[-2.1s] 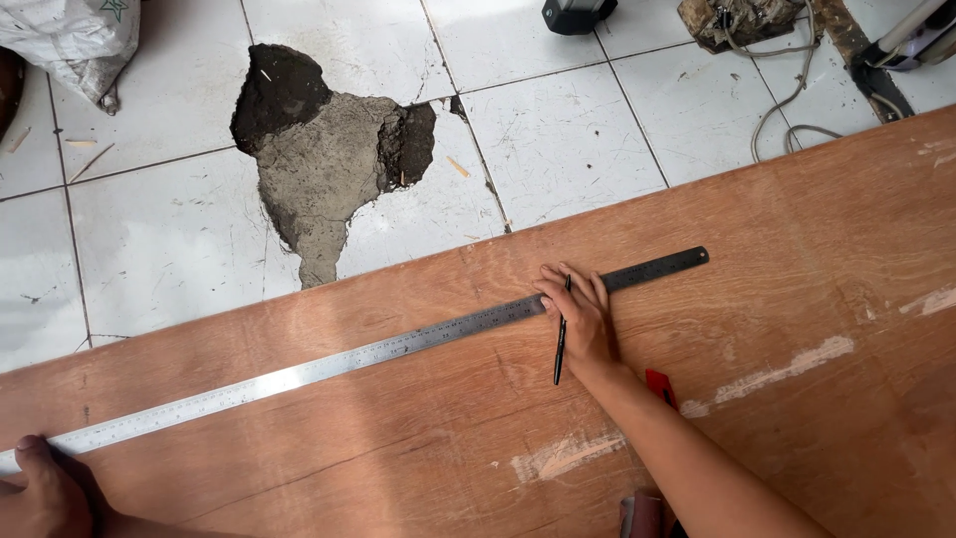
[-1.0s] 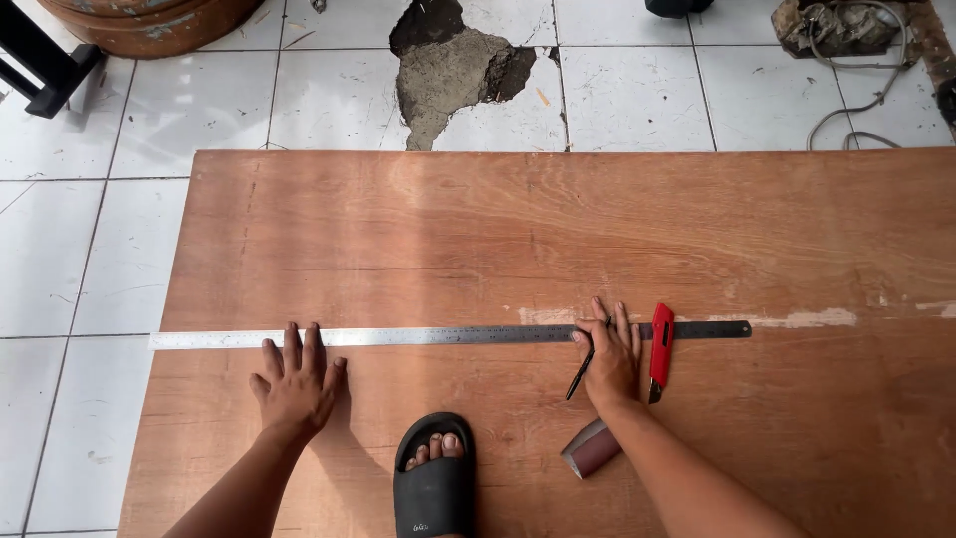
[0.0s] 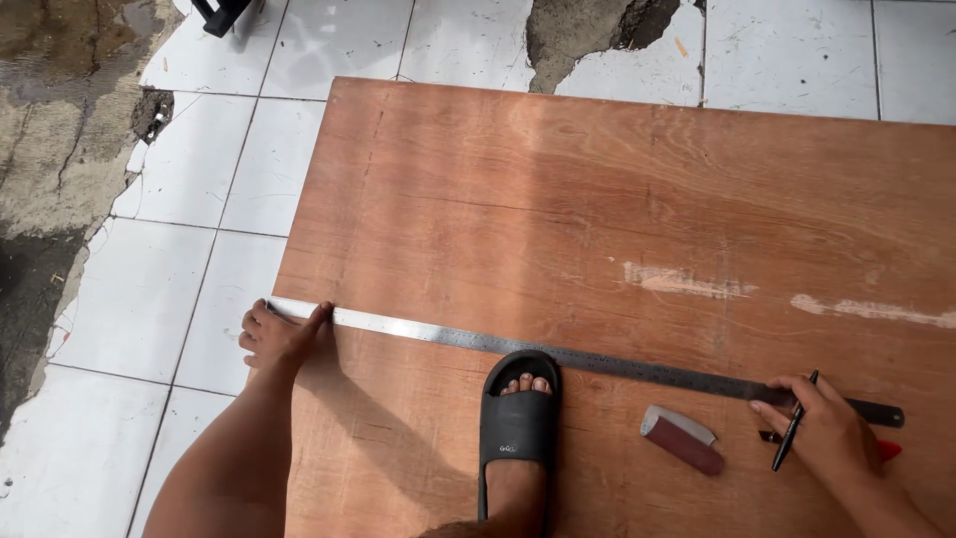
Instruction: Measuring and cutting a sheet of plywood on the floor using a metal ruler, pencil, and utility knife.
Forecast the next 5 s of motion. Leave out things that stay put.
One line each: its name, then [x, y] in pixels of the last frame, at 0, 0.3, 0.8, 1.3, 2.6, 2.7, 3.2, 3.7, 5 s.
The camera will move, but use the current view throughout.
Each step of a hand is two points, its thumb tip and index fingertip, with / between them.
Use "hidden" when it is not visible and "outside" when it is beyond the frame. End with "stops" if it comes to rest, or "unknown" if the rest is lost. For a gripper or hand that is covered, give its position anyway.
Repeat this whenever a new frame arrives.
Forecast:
long metal ruler: [575, 359] [571, 348] [548, 342] [528, 340] [511, 332] [512, 331] [510, 333] [508, 334] [506, 458]
black pen: [795, 421] [810, 414] [791, 402] [827, 400] [781, 352] [782, 351] [783, 355] [778, 355] [575, 170]
red utility knife: [874, 448] [874, 480] stops
left hand: [330, 303]/[267, 306] [340, 300]/[277, 288] [331, 289]/[268, 294] [339, 289]/[278, 294] [331, 283]/[273, 283] [331, 283]/[273, 283] [330, 284]/[271, 287] [327, 286]/[270, 286] [441, 182]/[399, 191]
right hand: [757, 410]/[774, 387] [772, 400]/[787, 378] [761, 388]/[770, 373] [804, 357]/[788, 342] [733, 354]/[738, 355] [732, 355]/[738, 357] [732, 354]/[738, 356] [728, 355]/[734, 356] [560, 162]/[555, 151]

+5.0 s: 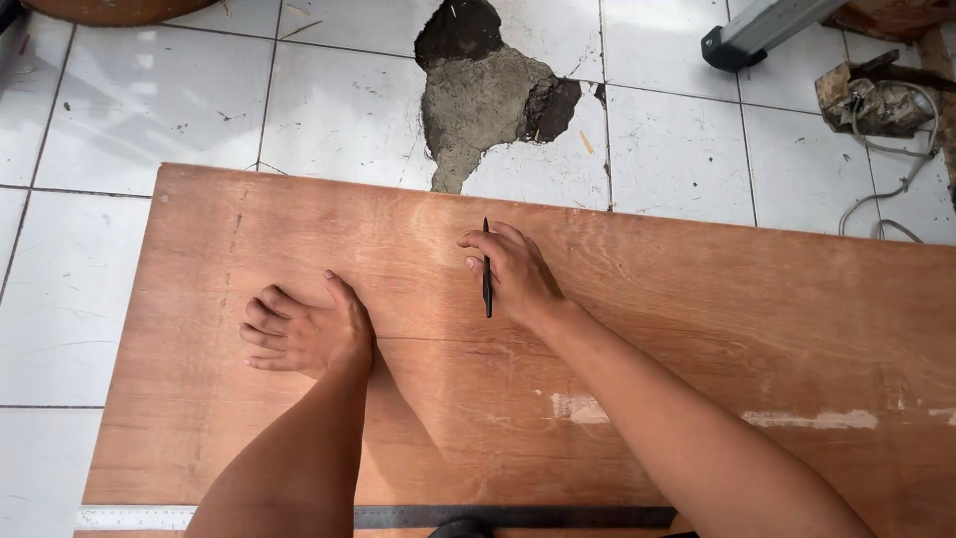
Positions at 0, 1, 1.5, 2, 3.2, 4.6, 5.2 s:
long metal ruler: [433, 516] [433, 516] [441, 447] [465, 463] outside outside outside
black pen: [487, 269] [283, 288] [299, 289] [451, 447] outside outside outside
left hand: [332, 277]/[278, 289] [345, 310]/[277, 311] [514, 499]/[482, 506] outside outside outside outside
right hand: [471, 261]/[464, 247] [262, 299]/[251, 293] [283, 293]/[283, 292] [452, 466]/[430, 443] outside outside outside

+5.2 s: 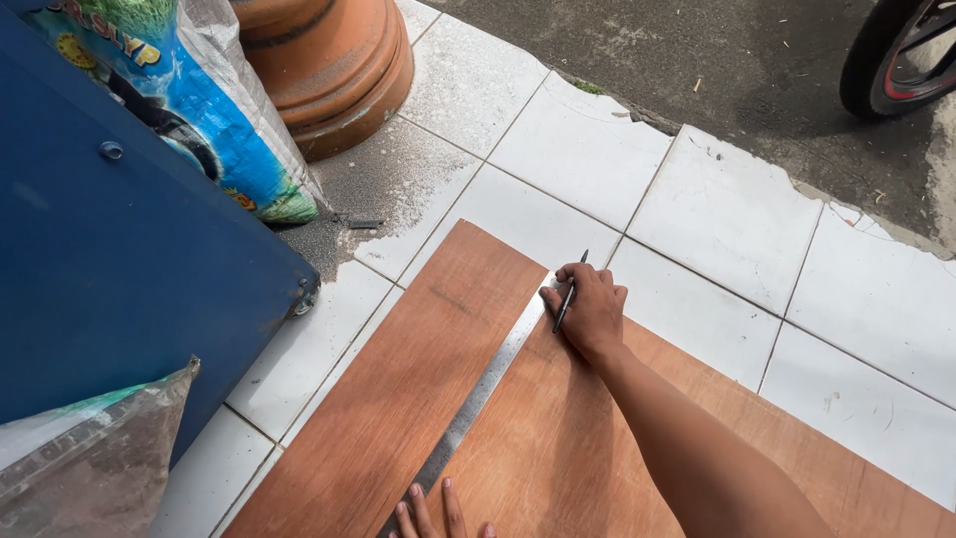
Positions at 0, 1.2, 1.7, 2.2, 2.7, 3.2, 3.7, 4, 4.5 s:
long metal ruler: [421, 481] [419, 485] [413, 495] outside outside outside stops
black pen: [569, 293] [553, 305] [481, 497] [479, 516] [473, 529] outside outside outside outside
left hand: [493, 516]/[450, 479] [495, 525]/[459, 479] [488, 520]/[450, 479] outside outside outside outside stops
right hand: [545, 288]/[561, 279] [544, 295]/[543, 293] [458, 491]/[458, 482] [459, 513]/[463, 513] [453, 524]/[456, 515] outside outside outside outside

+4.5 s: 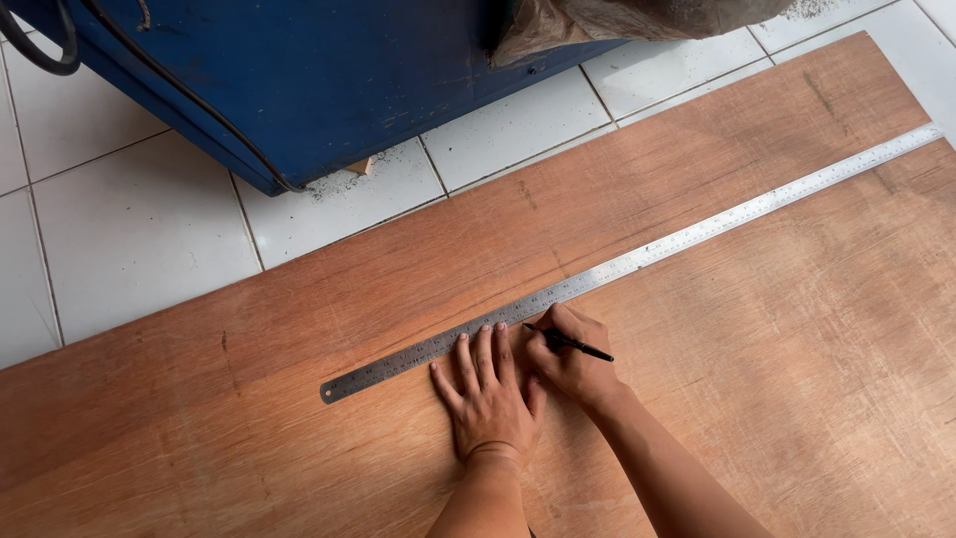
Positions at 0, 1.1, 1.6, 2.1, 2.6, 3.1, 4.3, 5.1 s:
long metal ruler: [632, 262] [608, 293] [550, 422] outside outside outside outside outside
black pen: [571, 342] [626, 495] [649, 514] outside outside outside outside outside
red utility knife: hidden hidden outside outside outside outside outside [622, 455]
left hand: [534, 382]/[498, 326] [538, 381]/[494, 335] [426, 513]/[418, 489] outside outside outside outside [496, 422]/[511, 373]
right hand: [537, 337]/[544, 337] [610, 472]/[619, 442] [610, 515]/[628, 476] outside outside outside outside [610, 518]/[619, 532]

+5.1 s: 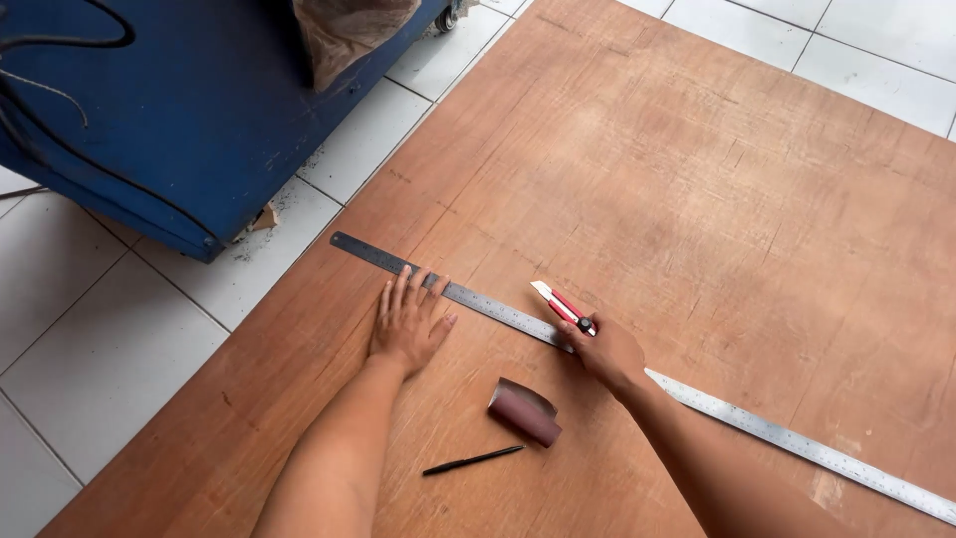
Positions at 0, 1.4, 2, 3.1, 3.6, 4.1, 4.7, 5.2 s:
long metal ruler: [620, 360] [598, 362] [584, 357] [574, 363] [573, 363] [574, 364] [576, 359] [572, 367]
red utility knife: [565, 309] [660, 306] [660, 358] [715, 452] [733, 455] [728, 460] [791, 447] [766, 494]
right hand: [558, 331]/[578, 345] [650, 329]/[687, 337] [654, 379]/[674, 389] [718, 464]/[750, 453] [723, 464]/[760, 461] [719, 476]/[757, 467] [775, 474]/[791, 470] [760, 501]/[779, 500]

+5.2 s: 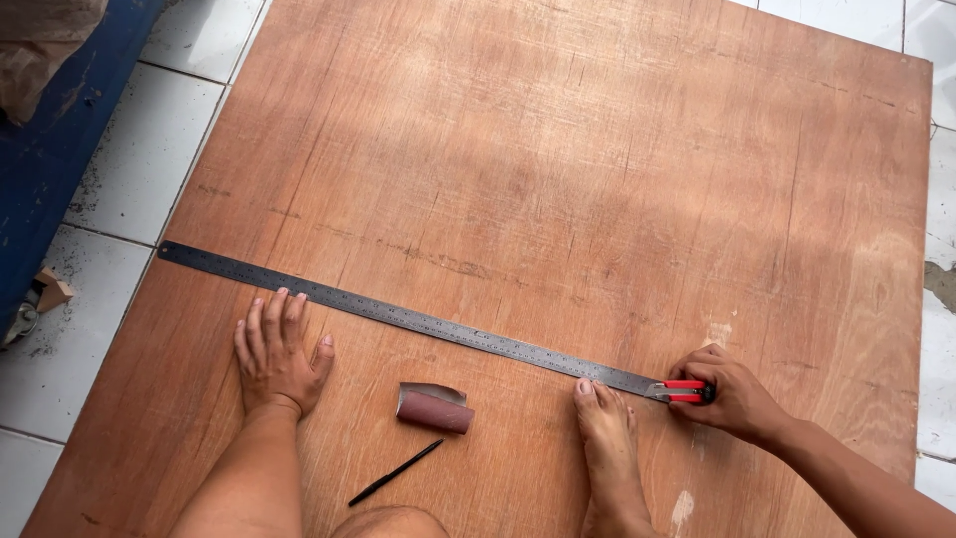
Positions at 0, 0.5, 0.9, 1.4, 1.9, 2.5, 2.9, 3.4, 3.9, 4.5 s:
long metal ruler: [481, 339] [483, 339] [478, 341] [477, 342] [471, 340] [439, 341] stops
red utility knife: [680, 392] [683, 394] [681, 395] [681, 394] [663, 350] [495, 356] [494, 361] [492, 357] [480, 347] [479, 348]
left hand: [324, 343]/[298, 294] [325, 343]/[297, 294] [324, 344]/[294, 295] [324, 345]/[295, 297] [324, 347]/[291, 298] [317, 345]/[279, 297] stops
right hand: [674, 408]/[689, 403] [674, 411]/[686, 403] [673, 413]/[680, 401] [672, 412]/[683, 403] [642, 371]/[659, 375] [504, 370]/[488, 343] [505, 376]/[485, 344] [499, 370]/[483, 340] stops

